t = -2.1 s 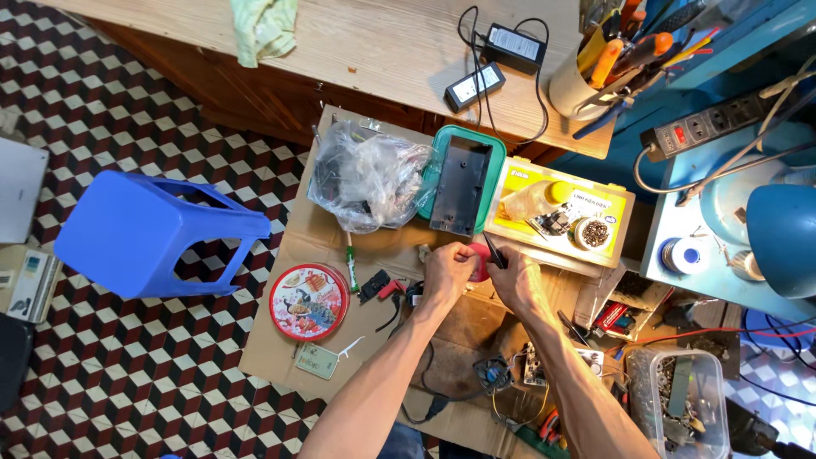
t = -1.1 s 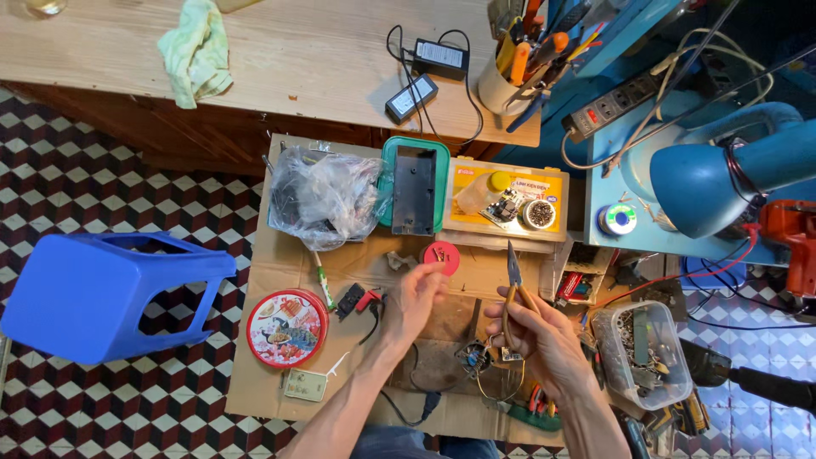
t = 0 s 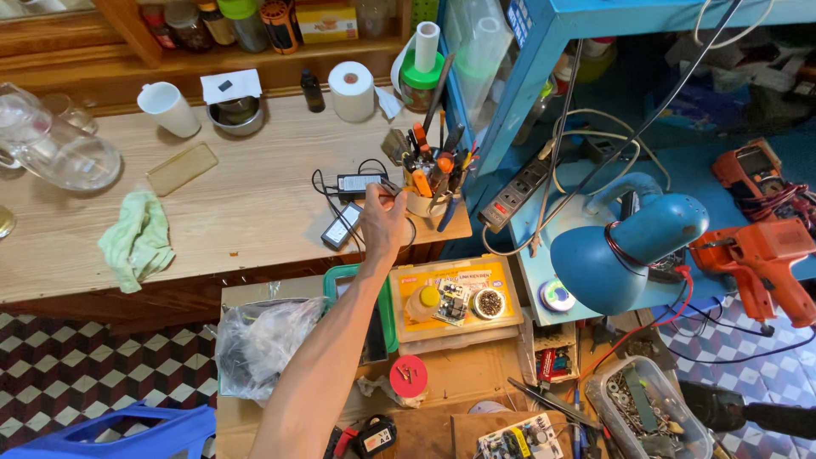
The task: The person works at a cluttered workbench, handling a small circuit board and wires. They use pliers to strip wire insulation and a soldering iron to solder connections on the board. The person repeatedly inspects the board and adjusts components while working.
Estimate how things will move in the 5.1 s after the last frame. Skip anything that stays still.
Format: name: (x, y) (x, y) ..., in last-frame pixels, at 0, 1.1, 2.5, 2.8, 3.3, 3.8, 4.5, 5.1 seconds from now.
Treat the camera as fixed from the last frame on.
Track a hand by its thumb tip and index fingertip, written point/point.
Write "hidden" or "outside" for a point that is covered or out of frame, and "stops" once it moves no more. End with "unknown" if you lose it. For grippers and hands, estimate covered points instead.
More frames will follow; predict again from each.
small clear bottle with yellow cap: (422, 303) (473, 383) (484, 365) (460, 371) (443, 364) (447, 381) stops
left hand: (404, 193)/(389, 195) outside/(513, 420) (493, 398)/(495, 358) (489, 396)/(481, 364) (488, 395)/(464, 365) (467, 457)/(432, 411) outside outside
right hand: (535, 426)/(535, 412) outside outside outside outside outside outside outside

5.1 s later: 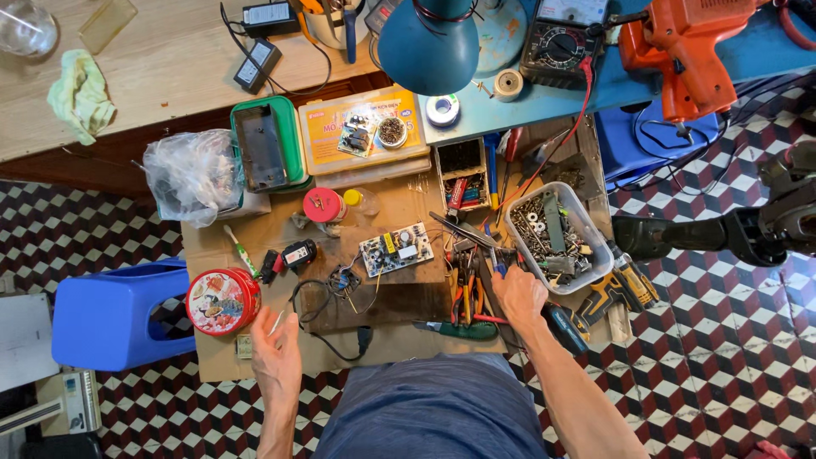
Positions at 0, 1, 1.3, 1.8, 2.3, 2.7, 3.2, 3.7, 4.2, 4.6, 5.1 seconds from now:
white circuit board with wires: (395, 249) (395, 249) (406, 248) (406, 252) (405, 247) (402, 249) (413, 246) (415, 247) (411, 244) (397, 244) (392, 244)
blue and white pen: (520, 261) (495, 292) (488, 283) (550, 258) (469, 228) (211, 118) outside outside outside outside hidden
left hand: (293, 317)/(263, 309) (364, 290)/(344, 260) (397, 283)/(372, 233) (388, 282)/(374, 237) (385, 276)/(369, 232) (378, 270)/(354, 227) (369, 244)/(370, 226) (372, 245)/(370, 230) (367, 242)/(365, 229) (359, 244)/(347, 213) (362, 270)/(349, 213)
right hand: (497, 274)/(511, 280) (504, 296)/(511, 299) (511, 289)/(504, 291) (566, 276)/(571, 264) (499, 240)/(497, 231) (302, 120)/(305, 108) outside outside outside outside (426, 218)/(438, 203)

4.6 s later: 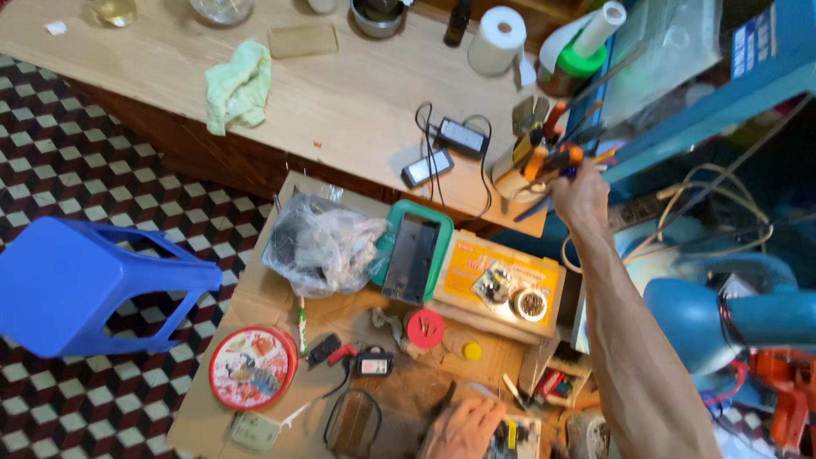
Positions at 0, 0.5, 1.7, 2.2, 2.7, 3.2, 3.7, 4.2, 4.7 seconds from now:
white circuit board with wires: (514, 437) outside outside outside outside outside outside stops
yellow-handled wire stripper: hidden hidden hidden outside outside outside outside (583, 453) (582, 456)
left hand: (495, 436)/(500, 396) outside/(528, 421) outside/(535, 451) outside/(566, 456) (564, 448)/(565, 442) (582, 447)/(579, 436) (569, 428)/(562, 423) (565, 424)/(560, 419) (562, 420)/(559, 417)
right hand: (558, 172)/(570, 156) outside outside outside outside outside outside/(602, 454) outside/(598, 449) outside/(599, 448)

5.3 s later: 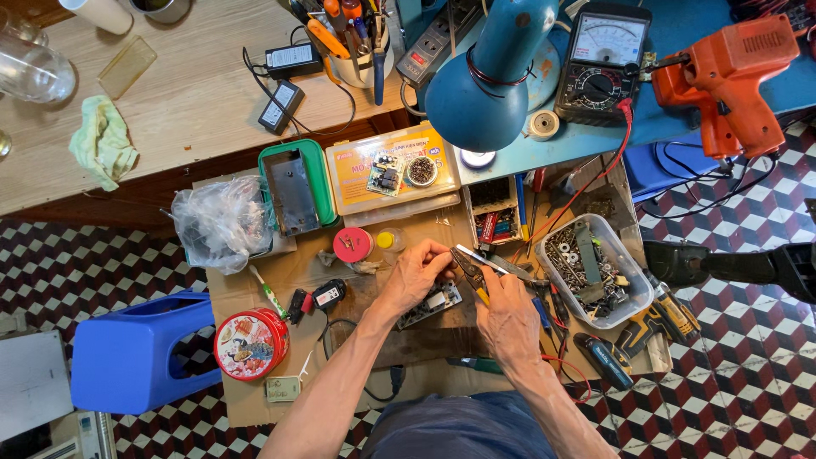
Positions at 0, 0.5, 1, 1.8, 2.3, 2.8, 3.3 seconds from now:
white circuit board with wires: (431, 303) (433, 300) (431, 306) (394, 304) (441, 300) stops
yellow-handled wire stripper: (473, 274) (481, 273) (566, 247) (507, 307) (479, 287) stops
left hand: (446, 256)/(449, 256) (450, 255)/(452, 258) (446, 256)/(452, 260) (462, 272)/(462, 268) (453, 272)/(452, 266) stops
right hand: (478, 301)/(485, 268) (488, 295)/(485, 272) (549, 254)/(546, 275) (507, 318)/(510, 303) (484, 308)/(490, 290) (484, 311)/(493, 282) (486, 311)/(495, 284)

